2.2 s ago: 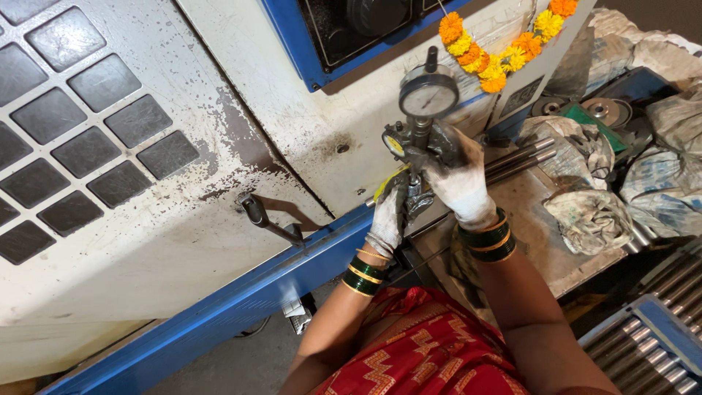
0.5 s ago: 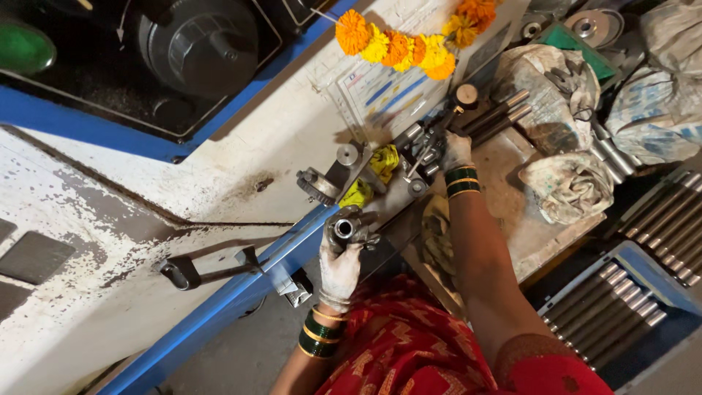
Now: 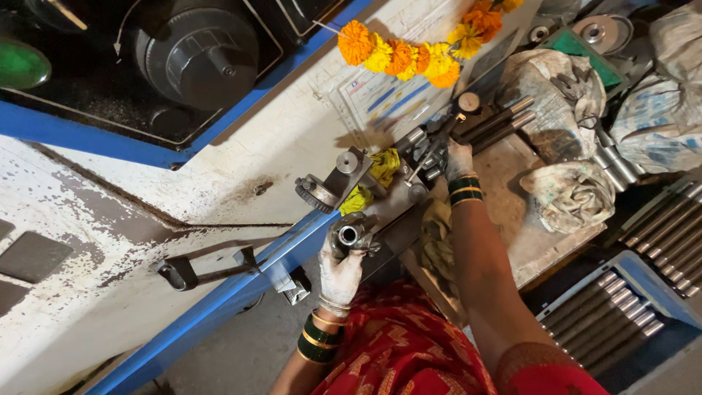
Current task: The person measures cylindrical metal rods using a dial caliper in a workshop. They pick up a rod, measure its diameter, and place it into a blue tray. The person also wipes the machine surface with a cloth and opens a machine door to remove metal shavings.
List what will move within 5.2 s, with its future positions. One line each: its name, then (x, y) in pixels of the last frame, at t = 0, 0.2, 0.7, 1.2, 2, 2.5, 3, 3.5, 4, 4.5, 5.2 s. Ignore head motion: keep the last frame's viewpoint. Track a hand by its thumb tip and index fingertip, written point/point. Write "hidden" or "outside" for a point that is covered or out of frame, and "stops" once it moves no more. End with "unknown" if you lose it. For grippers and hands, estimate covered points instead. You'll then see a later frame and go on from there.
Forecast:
hollow metal rod: (349, 236) (347, 241) (360, 323) outside outside (652, 374) (631, 344) (609, 333) hidden hidden hidden
stained green-yellow cloth: (438, 244) (438, 244) (438, 244) (438, 244) (438, 244) (438, 244) (438, 244) (438, 244) (438, 244) (438, 244) (438, 272)
left hand: (363, 240)/(355, 217) (362, 245)/(355, 223) (370, 332)/(368, 311) outside outside outside outside/(602, 393) outside/(593, 385) outside/(590, 377) (449, 340)/(453, 318) (319, 356)/(328, 342)
right hand: (445, 139)/(440, 127) (457, 153)/(457, 142) (390, 299)/(396, 273) (440, 390)/(458, 367) outside outside (598, 360)/(601, 375) (573, 368)/(571, 370) (586, 339)/(584, 340) (479, 295)/(502, 262) (431, 307)/(438, 281)

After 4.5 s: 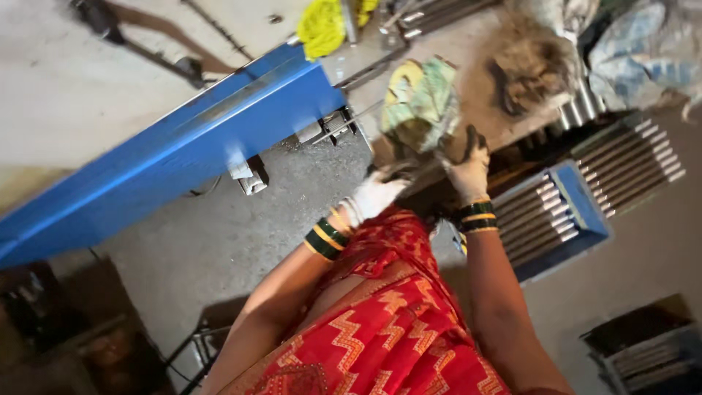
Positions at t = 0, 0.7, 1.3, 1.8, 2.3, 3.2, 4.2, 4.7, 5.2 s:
stained green-yellow cloth: (420, 104) (407, 134) (461, 90) (334, 190) (327, 62) (422, 112) (426, 120) stops
left hand: (405, 185)/(413, 169) (273, 199)/(284, 188) (261, 180)/(271, 164) (280, 190)/(289, 175) (271, 223)/(276, 205) (292, 166)/(305, 150) (295, 198)/(300, 178) (236, 181)/(252, 165) (225, 183)/(243, 171)
right hand: (441, 158)/(471, 125) (392, 171)/(404, 143) (456, 115)/(474, 90) (354, 188)/(341, 169) (339, 80)/(333, 67) (406, 154)/(423, 123) (363, 155)/(355, 144) (314, 165)/(306, 152) (305, 182)/(302, 170)

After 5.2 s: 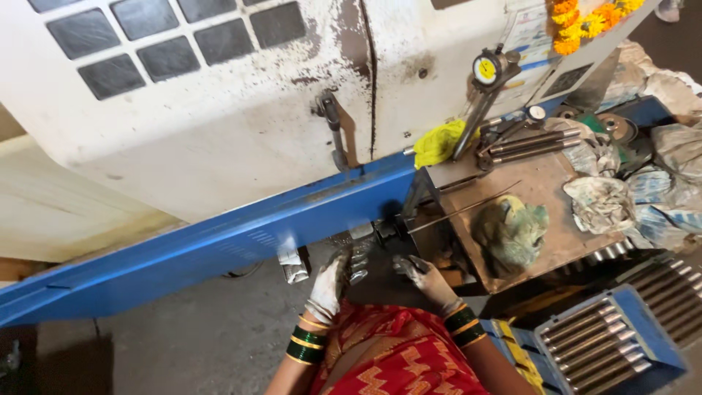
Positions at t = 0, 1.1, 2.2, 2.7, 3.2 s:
left hand: (336, 257)/(351, 250) (342, 213)/(323, 194) (340, 119)/(342, 94) (341, 120)/(342, 90) (339, 122)/(346, 100)
right hand: (406, 269)/(401, 258) (387, 229)/(392, 206) (369, 78)/(377, 52) (398, 85)/(398, 67) (401, 90)/(399, 79)

